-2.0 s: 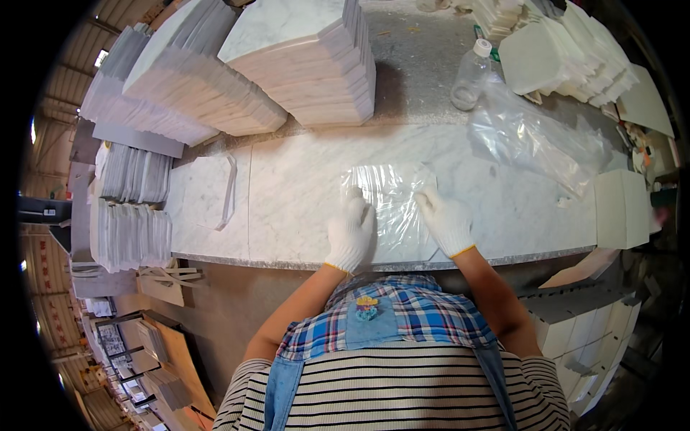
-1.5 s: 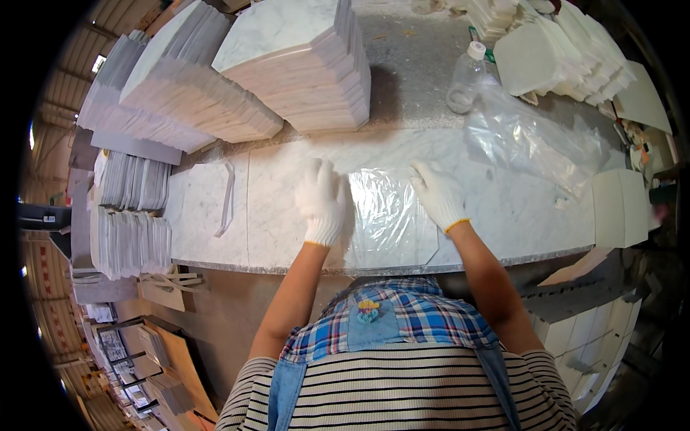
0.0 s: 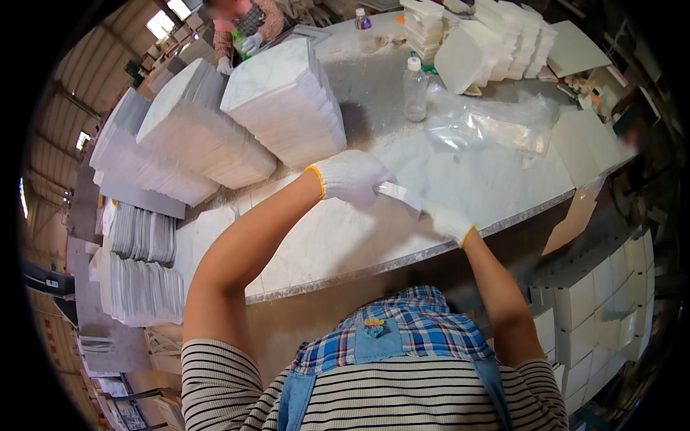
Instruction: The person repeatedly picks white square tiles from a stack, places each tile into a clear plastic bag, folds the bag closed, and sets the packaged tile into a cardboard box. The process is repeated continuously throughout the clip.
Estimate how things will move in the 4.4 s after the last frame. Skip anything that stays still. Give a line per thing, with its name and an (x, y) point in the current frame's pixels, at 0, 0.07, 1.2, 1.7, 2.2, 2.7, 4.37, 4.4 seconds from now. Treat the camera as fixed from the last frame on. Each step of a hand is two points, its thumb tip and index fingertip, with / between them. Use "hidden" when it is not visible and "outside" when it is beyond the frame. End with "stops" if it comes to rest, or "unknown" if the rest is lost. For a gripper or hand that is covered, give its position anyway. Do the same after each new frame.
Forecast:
plastic-wrapped white marble tile: (388, 203) (391, 196) (384, 189) (386, 183) stops
left hand: (369, 195)/(386, 191) (372, 189)/(385, 183) (310, 161)/(339, 163) (315, 156)/(345, 158) stops
right hand: (418, 223)/(409, 207) (413, 224)/(407, 206) (429, 232)/(433, 221) (403, 220)/(412, 211) (425, 195)/(429, 182) (408, 154)/(411, 154) (407, 168)/(414, 174) (409, 170)/(415, 176)

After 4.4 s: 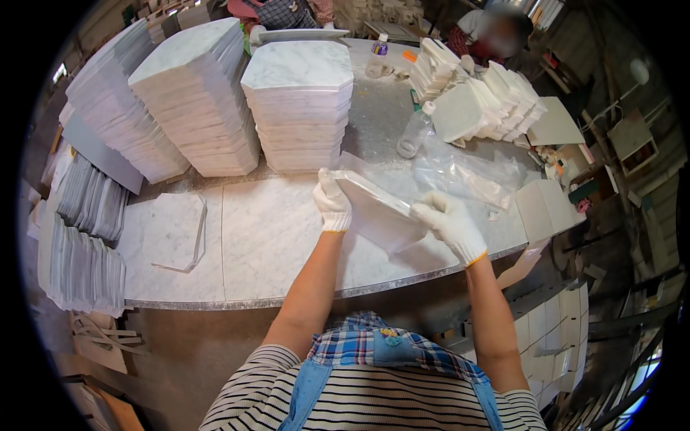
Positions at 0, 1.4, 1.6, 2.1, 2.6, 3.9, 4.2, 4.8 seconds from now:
plastic-wrapped white marble tile: (381, 211) (379, 210) (376, 213) (366, 224) (377, 211) (540, 295) (546, 310) (537, 320)
left hand: (319, 170)/(343, 175) (317, 168)/(342, 179) (310, 176)/(337, 179) (308, 189)/(340, 188) (331, 155)/(347, 162) (535, 272)/(529, 279) (515, 280)/(506, 282) (515, 270)/(507, 272)
right hand: (416, 206)/(416, 212) (413, 187)/(412, 190) (410, 203)/(407, 196) (389, 243)/(378, 236) (376, 248)/(391, 238) (549, 317)/(545, 314) (557, 330)/(552, 328) (547, 336)/(541, 333)

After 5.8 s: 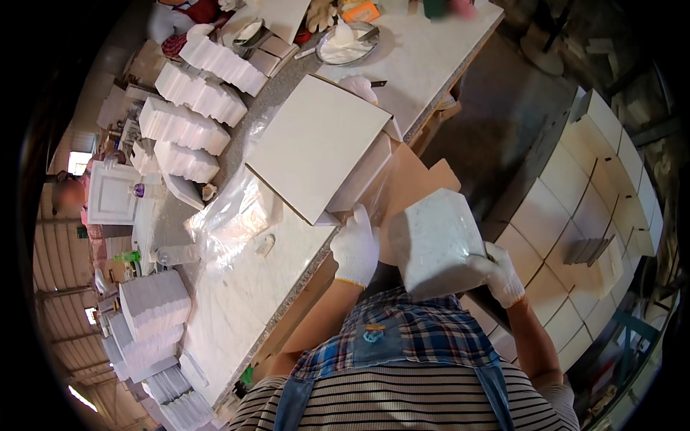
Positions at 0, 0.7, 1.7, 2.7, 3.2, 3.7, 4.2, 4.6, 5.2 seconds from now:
plastic-wrapped white marble tile: (437, 245) (409, 232) (377, 196) (358, 179) hidden hidden hidden hidden hidden
clear plastic box liner: (370, 192) (394, 161) hidden (369, 176) (358, 183) (358, 183) hidden hidden hidden
left hand: (374, 228)/(361, 216) (350, 168)/(341, 171) (381, 235)/(401, 245) (342, 195)/(355, 187) (353, 192)/(368, 196) (247, 385)/(240, 372) outside/(186, 425) (197, 361)/(207, 358) (228, 308)/(244, 301)
right hand: (472, 258)/(467, 258) (451, 234)/(441, 234) (404, 165)/(397, 167) (385, 154)/(383, 148) (413, 216)/(412, 214) (382, 271)/(381, 263) (267, 293)/(265, 284) (232, 272)/(223, 257) (203, 243)/(204, 239)

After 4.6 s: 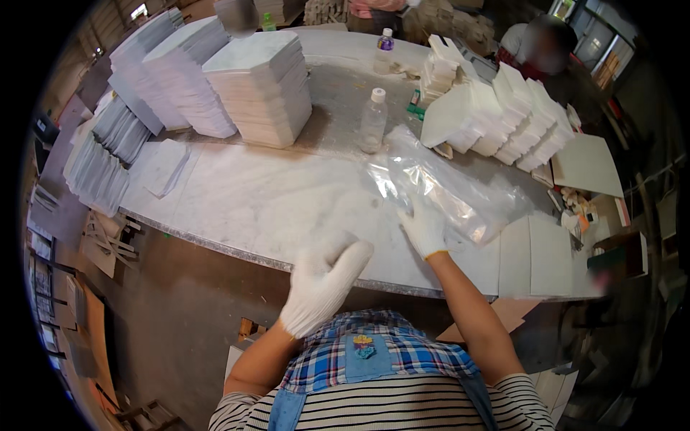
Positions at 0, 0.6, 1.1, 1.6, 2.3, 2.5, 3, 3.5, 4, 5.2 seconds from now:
long clear plastic bag: (442, 189) (436, 182) (437, 194) (433, 198) (430, 200) (435, 194) (459, 164) (601, 169) (555, 119) (248, 125)
left hand: (365, 248)/(365, 256) (378, 230)/(380, 239) (394, 169)/(402, 181) (378, 179)/(381, 192) (402, 187)/(397, 196) (394, 187)/(388, 195) (380, 173)/(377, 181) (415, 126)/(412, 132) (518, 143)/(501, 52) (224, 144)/(212, 126)
right hand: (401, 212)/(410, 195) (425, 170)/(424, 167) (436, 191)/(434, 182) (461, 184)/(459, 176) (430, 189)/(429, 184) (451, 174)/(451, 167) (505, 140)/(498, 139) unknown

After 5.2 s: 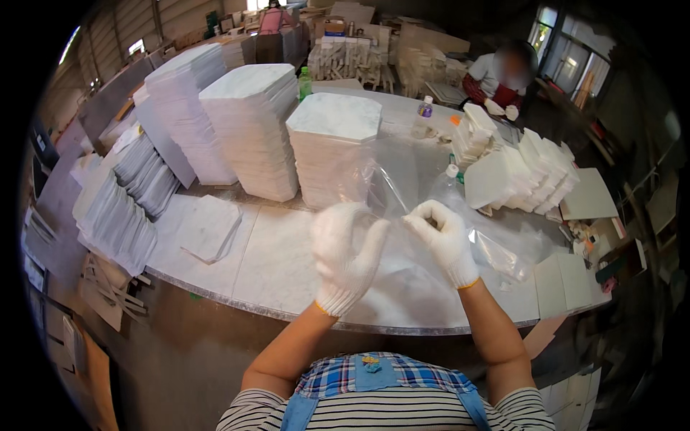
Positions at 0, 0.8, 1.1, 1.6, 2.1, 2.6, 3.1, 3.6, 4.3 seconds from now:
long clear plastic bag: (383, 205) (351, 236) (348, 235) (288, 238) (360, 236) (424, 241) (446, 227) (441, 232) (401, 225)
left hand: (378, 226)/(364, 206) (336, 218)/(341, 220) (345, 222)/(345, 234) (354, 241)/(336, 258) (347, 237)/(345, 255) (260, 206)/(268, 214) (221, 201)/(229, 212) (253, 191)/(270, 200) (254, 190)/(285, 196)
right hand: (407, 223)/(410, 225) (363, 254)/(369, 247) (355, 248)/(361, 214) (351, 234)/(344, 240) (420, 222)/(414, 225) (544, 226)/(545, 229) (550, 207)/(555, 205) (493, 235)/(488, 220) (459, 234)/(459, 215)

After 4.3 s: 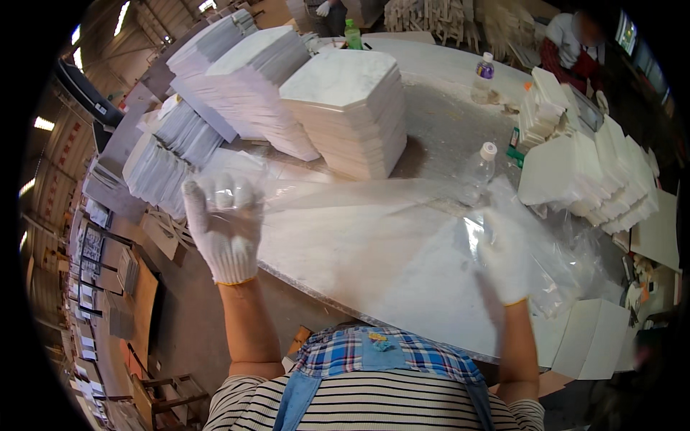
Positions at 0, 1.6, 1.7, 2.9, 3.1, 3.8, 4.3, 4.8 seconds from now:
long clear plastic bag: (361, 221) (184, 246) (189, 249) (319, 281) (323, 277) (337, 275) (323, 265) (325, 254)
left hand: (183, 183)/(201, 190) (124, 194)/(131, 171) (132, 186)/(138, 164) (355, 220)/(362, 217) (348, 239)/(356, 230) (355, 256)/(358, 242) (369, 247)/(369, 221) (372, 241)/(376, 216)
right hand: (479, 239)/(486, 213) (307, 273)/(303, 264) (309, 272)/(305, 264) (323, 346)/(323, 342) (339, 338)/(341, 334) (373, 318)/(386, 313) (363, 340)/(364, 339) (372, 323)/(381, 317)

